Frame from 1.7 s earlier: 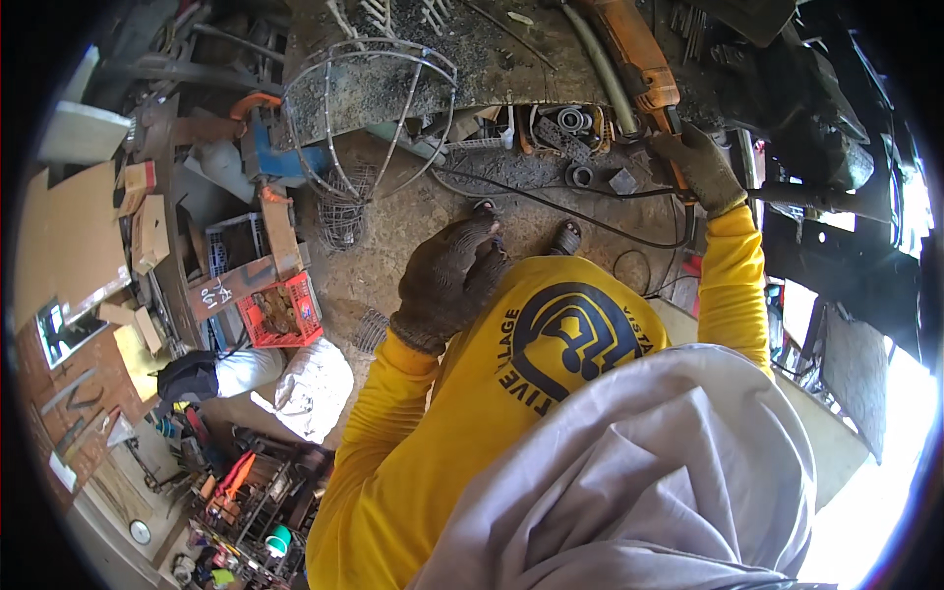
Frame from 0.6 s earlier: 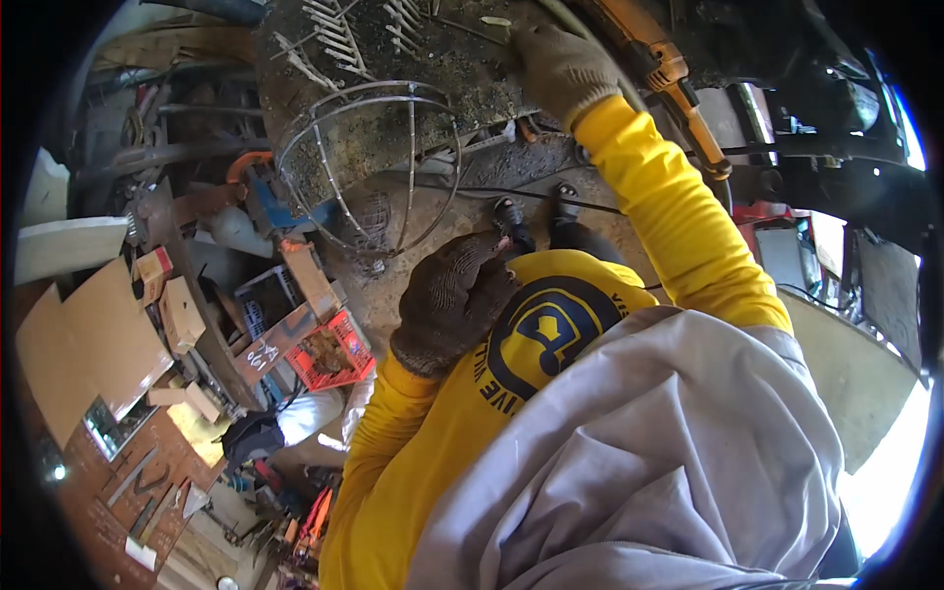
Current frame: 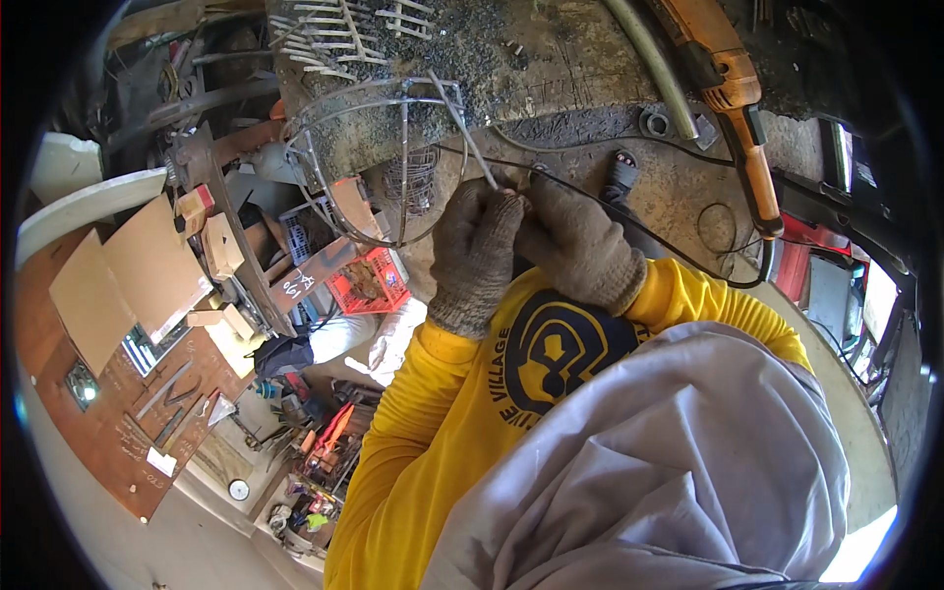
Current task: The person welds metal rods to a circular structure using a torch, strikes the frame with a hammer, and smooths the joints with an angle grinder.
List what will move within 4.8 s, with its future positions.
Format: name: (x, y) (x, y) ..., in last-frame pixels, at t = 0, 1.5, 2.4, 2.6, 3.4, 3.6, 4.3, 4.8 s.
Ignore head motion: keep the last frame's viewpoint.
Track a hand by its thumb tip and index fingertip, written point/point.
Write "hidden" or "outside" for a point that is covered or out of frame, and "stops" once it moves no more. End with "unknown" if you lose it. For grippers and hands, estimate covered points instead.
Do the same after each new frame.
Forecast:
orange angle grinder: (712, 56) (712, 56) (712, 56) (712, 56) (712, 56) (712, 56) (744, 51) (708, 28)
short thin metal rod: (463, 130) hidden (464, 110) (454, 109) (457, 113) (544, 46) (551, 45) (551, 45)
left hand: (511, 198)/(509, 190) (446, 203)/(431, 156) (429, 256)/(423, 221) (417, 250)/(407, 220) (432, 250)/(422, 226) (445, 258)/(438, 232) (490, 282)/(486, 253) (601, 285)/(598, 257)
right hand: (515, 234)/(512, 208) (501, 200)/(480, 180) (512, 146)/(495, 113) (497, 155)/(480, 122) (509, 154)/(497, 136) (582, 102)/(575, 70) (763, 168)/(785, 158) (754, 152)/(732, 139)

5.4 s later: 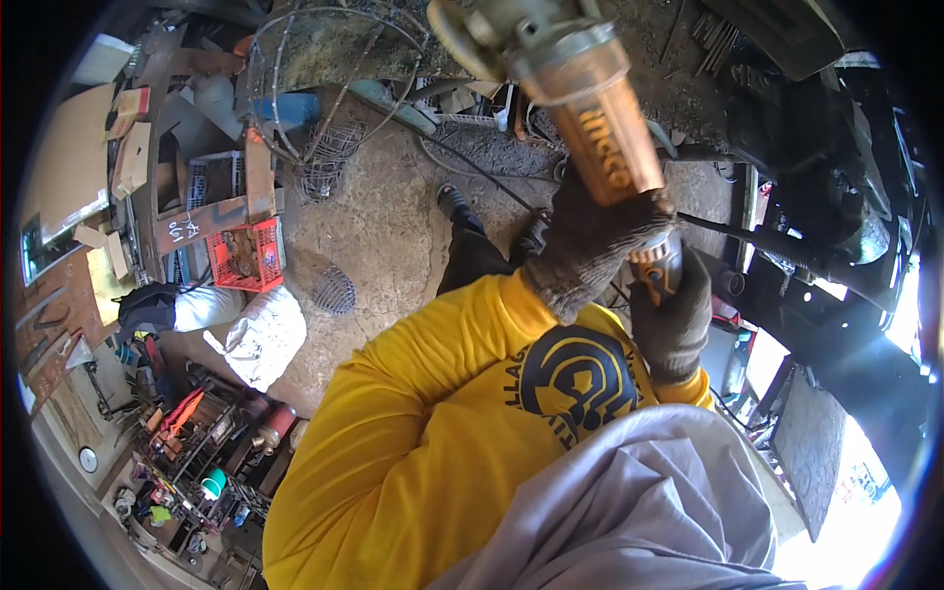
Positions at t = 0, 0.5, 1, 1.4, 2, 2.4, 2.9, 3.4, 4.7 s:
orange angle grinder: (593, 118) (584, 150) (583, 151) (575, 146) (571, 145) (574, 146) (563, 145) stops
left hand: (658, 208)/(638, 162) (616, 209)/(611, 166) (603, 203)/(598, 167) (602, 199)/(595, 166) (601, 198)/(596, 165) (606, 205)/(588, 166) (596, 201)/(585, 164) (595, 195)/(589, 160) (611, 221)/(587, 182)
right hand: (643, 282)/(679, 246) (613, 296)/(628, 223) (606, 296)/(634, 240) (597, 286)/(619, 231) (596, 285)/(618, 220) (604, 291)/(624, 227) (600, 287)/(616, 214) (603, 288)/(617, 224) (598, 274)/(614, 205)

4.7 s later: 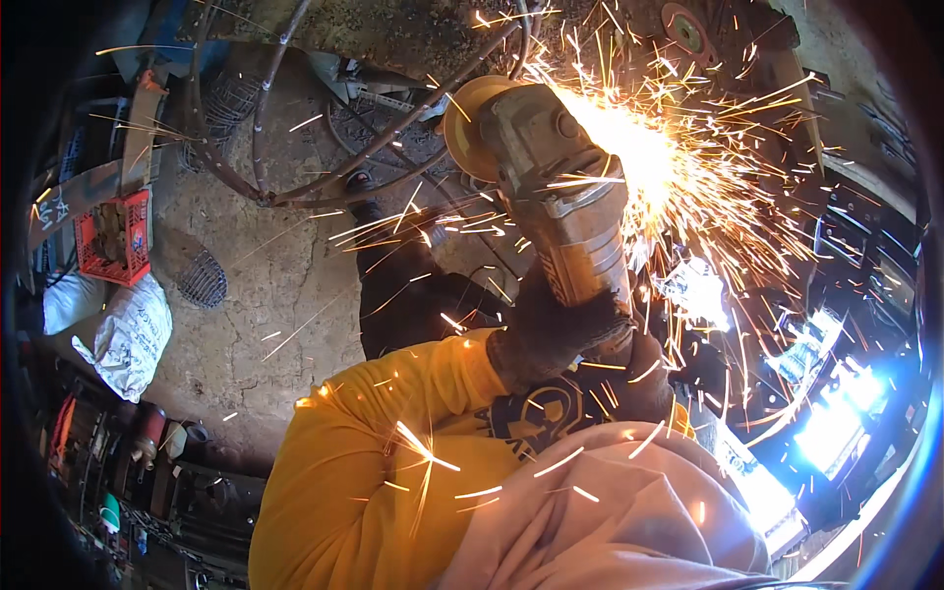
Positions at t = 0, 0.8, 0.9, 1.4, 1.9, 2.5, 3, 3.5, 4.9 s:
dome-shaped metal rod frame: (348, 86) (348, 86) (348, 86) (348, 86) (348, 86) (348, 86) (348, 86) (332, 12) (375, 26)
orange angle grinder: (571, 218) (579, 211) (574, 222) (662, 246) (693, 234) (710, 234) (700, 221) (694, 210) (739, 270)
left hand: (602, 315)/(599, 281) (614, 326)/(611, 278) (620, 322)/(610, 267) (655, 341)/(648, 265) (685, 293)/(661, 238) (453, 309)/(460, 267) (515, 277)/(532, 246) (481, 70)/(483, 37) (288, 232)/(283, 171)
right hand: (578, 357)/(601, 294) (583, 364)/(606, 298) (583, 367)/(605, 304) (591, 377)/(600, 323) (592, 334)/(624, 299) (643, 289)/(630, 275) (642, 270)/(627, 259) (624, 269)/(619, 255) (655, 303)/(698, 296)

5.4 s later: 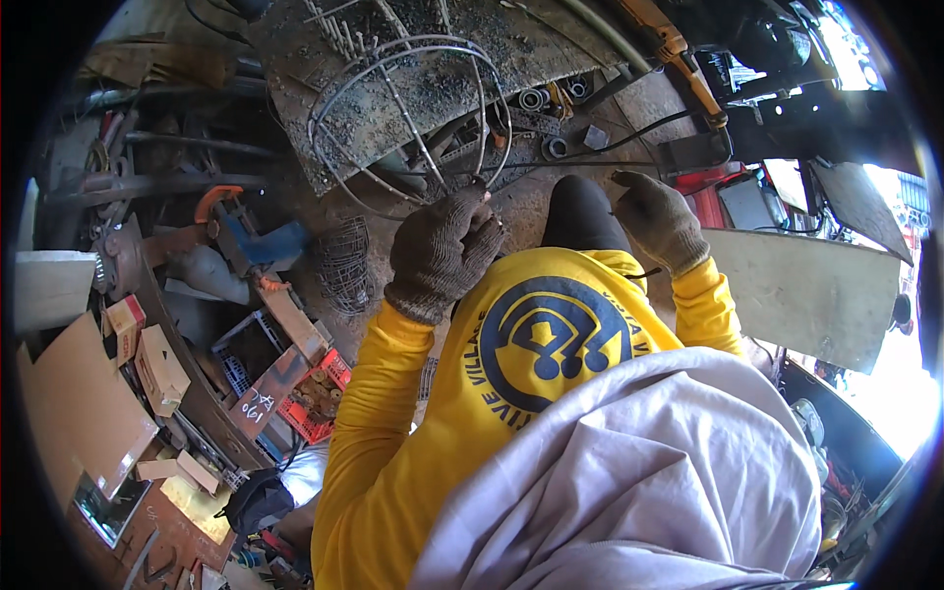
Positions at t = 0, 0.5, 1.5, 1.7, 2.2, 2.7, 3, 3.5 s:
short thin metal rod: (561, 35) (561, 35) (538, 84) (522, 85) (522, 90) (521, 92) (540, 87) hidden
left hand: (497, 230)/(487, 195) (483, 220)/(478, 193) (465, 226)/(454, 198) (468, 236)/(461, 208) (467, 247)/(468, 219) (468, 244)/(466, 215) (459, 242)/(455, 213) (444, 236)/(434, 212)
right hand: (620, 205)/(619, 176) (577, 55)/(581, 47) (565, 117)/(548, 107) (549, 119)/(536, 106) (545, 130)/(534, 116) (540, 132)/(530, 118) (567, 116)/(555, 107) (544, 68)/(541, 57)

